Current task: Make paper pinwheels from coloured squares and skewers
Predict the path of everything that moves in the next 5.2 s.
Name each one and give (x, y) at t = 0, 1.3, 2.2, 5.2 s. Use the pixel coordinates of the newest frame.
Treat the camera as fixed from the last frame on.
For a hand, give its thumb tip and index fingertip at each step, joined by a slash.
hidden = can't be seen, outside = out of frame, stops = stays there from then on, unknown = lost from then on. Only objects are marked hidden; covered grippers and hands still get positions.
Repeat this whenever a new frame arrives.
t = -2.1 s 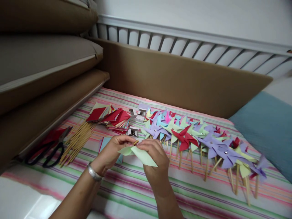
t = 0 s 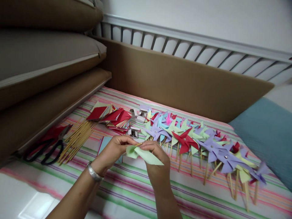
light green paper pinwheel on a skewer: (141, 153) (125, 128) (133, 131) (228, 167)
left hand: (137, 147)/(139, 146) (128, 134)/(127, 127) (118, 129)/(122, 122) unknown
right hand: (142, 149)/(141, 150) (133, 147)/(132, 144) (134, 149)/(136, 153) (222, 182)/(220, 179)

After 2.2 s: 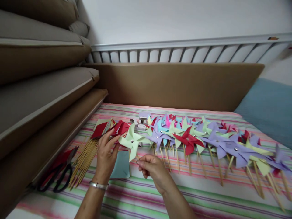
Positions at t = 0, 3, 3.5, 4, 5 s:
light green paper pinwheel on a skewer: (132, 142) (248, 164) (236, 153) (235, 156) (231, 154)
right hand: (137, 160)/(139, 164) (240, 179)/(238, 176) (228, 171)/(226, 169) stops

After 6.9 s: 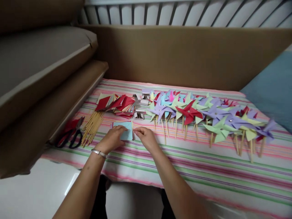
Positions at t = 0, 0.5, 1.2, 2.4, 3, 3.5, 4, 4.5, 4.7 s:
light blue paper square: (124, 130) (124, 130) (124, 130) (124, 127) (124, 121) (134, 130) (134, 126) (127, 119) (126, 117)
left hand: (123, 141)/(128, 129) (123, 138)/(128, 128) (122, 138)/(127, 130) (129, 131)/(130, 131) (117, 116)/(115, 116) (119, 114)/(127, 119) (135, 124)/(136, 123) (127, 118)/(128, 117) (125, 117)/(125, 116)
right hand: (135, 130)/(132, 129) (136, 134)/(132, 131) (135, 136)/(130, 133) (134, 129)/(131, 128) (137, 123)/(138, 116) (141, 127)/(140, 125) (145, 121)/(144, 114) (132, 128)/(125, 126) (130, 131)/(123, 128)

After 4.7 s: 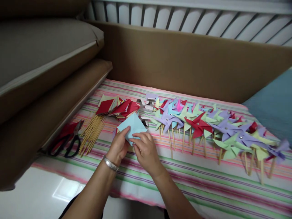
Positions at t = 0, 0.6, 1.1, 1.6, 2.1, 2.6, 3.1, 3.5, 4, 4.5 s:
light blue paper square: (132, 127) (133, 127) (136, 130) (138, 132) (137, 132) (143, 137) (142, 138) (145, 134) (134, 129) (132, 128)
left hand: (131, 126)/(131, 125) (134, 127)/(133, 125) (138, 130)/(136, 127) (141, 132)/(140, 131) (143, 135)/(141, 132) (143, 137)/(143, 133) (144, 138)/(142, 134) (145, 136)/(143, 135) (134, 130)/(133, 128) (132, 130)/(131, 128)
right hand: (136, 143)/(128, 139) (134, 143)/(129, 141) (139, 137)/(138, 139) (142, 135)/(142, 137) (142, 136)/(142, 136) (155, 129)/(152, 127) (144, 139)/(143, 135) (146, 136)/(144, 132) (147, 134)/(146, 129) (139, 140)/(135, 140)

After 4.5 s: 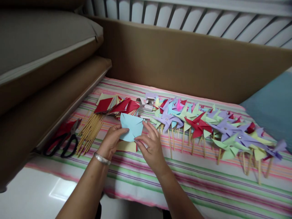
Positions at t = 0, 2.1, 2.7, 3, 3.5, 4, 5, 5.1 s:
light blue paper square: (131, 127) (148, 146) (149, 134) (144, 133) (131, 128) (138, 131) (142, 133) (141, 133)
right hand: (139, 140)/(135, 140) (147, 147)/(145, 137) (151, 132)/(153, 128) (148, 133)/(149, 127) (144, 138)/(139, 135) (143, 137)/(142, 138) (145, 137)/(144, 138) (145, 137)/(145, 135)

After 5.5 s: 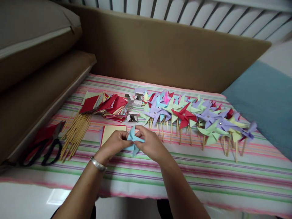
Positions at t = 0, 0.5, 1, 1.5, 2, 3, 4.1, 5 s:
light blue paper square: (134, 141) (138, 135) (135, 132) (118, 127) (120, 128) (120, 128) (127, 132) (129, 133)
left hand: (134, 143)/(134, 143) (134, 133)/(135, 128) (136, 132)/(137, 131) (118, 125)/(119, 124) (120, 126)/(121, 124) (121, 126)/(121, 125) (131, 132)/(132, 129) (132, 132)/(133, 130)
right hand: (137, 141)/(132, 129) (140, 133)/(141, 125) (136, 131)/(139, 124) (133, 134)/(131, 128) (132, 135)/(127, 131) (134, 136)/(126, 133) (133, 134)/(132, 134) (134, 133)/(134, 132)

